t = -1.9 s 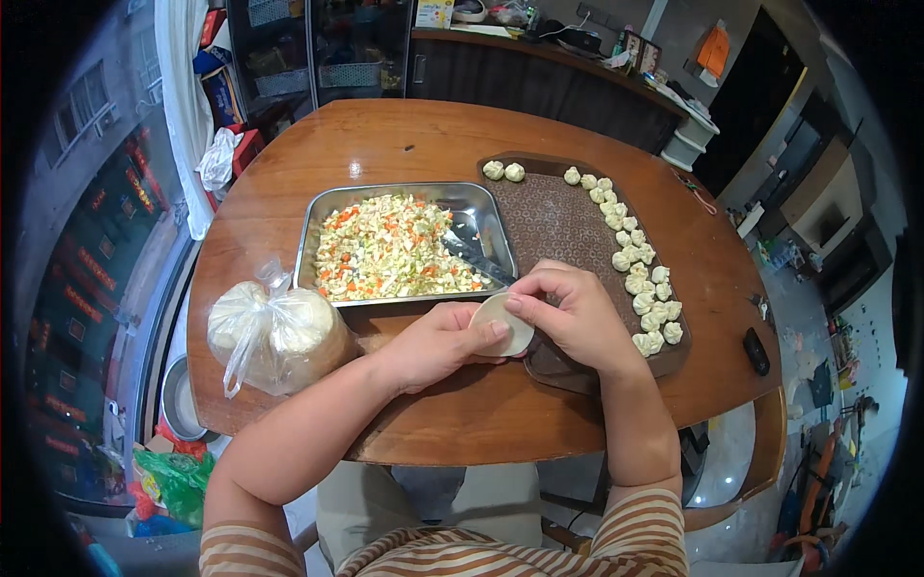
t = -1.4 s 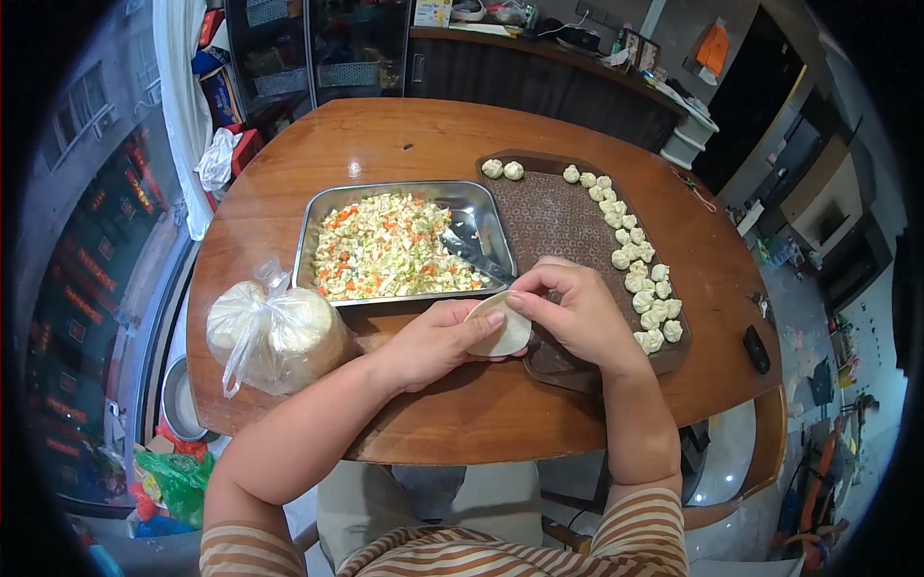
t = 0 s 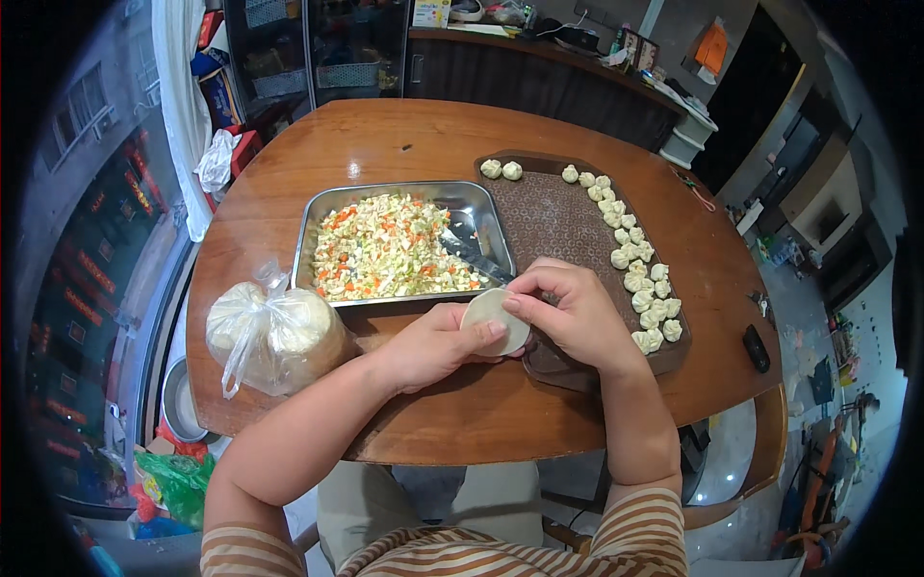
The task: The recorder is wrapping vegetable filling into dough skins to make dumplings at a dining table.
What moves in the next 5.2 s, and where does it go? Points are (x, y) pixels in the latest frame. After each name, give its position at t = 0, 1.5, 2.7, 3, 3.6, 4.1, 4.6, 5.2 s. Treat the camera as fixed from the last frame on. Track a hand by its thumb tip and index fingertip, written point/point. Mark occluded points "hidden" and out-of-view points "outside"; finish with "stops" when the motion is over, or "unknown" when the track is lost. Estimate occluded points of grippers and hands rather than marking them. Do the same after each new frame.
left hand: (504, 320)/(523, 330) (503, 320)/(521, 337) (498, 311)/(518, 325) (504, 322)/(520, 322) (504, 322)/(520, 324) (495, 310)/(522, 322) (497, 309)/(524, 321) (495, 307)/(516, 310)

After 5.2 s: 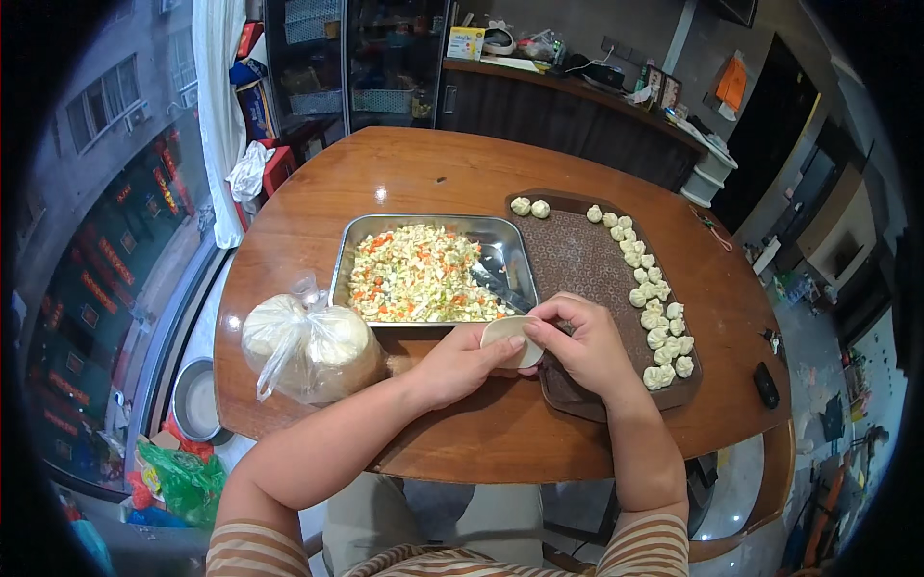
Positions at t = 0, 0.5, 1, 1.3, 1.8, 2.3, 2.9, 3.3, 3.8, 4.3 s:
left hand: (520, 337)/(539, 342) (519, 338)/(538, 344) (517, 338)/(534, 341) (516, 335)/(534, 337) (516, 337)/(535, 336) (508, 360)/(535, 339) (516, 334)/(537, 335) (513, 331)/(534, 332) (515, 334)/(534, 334) (519, 339)/(536, 337)

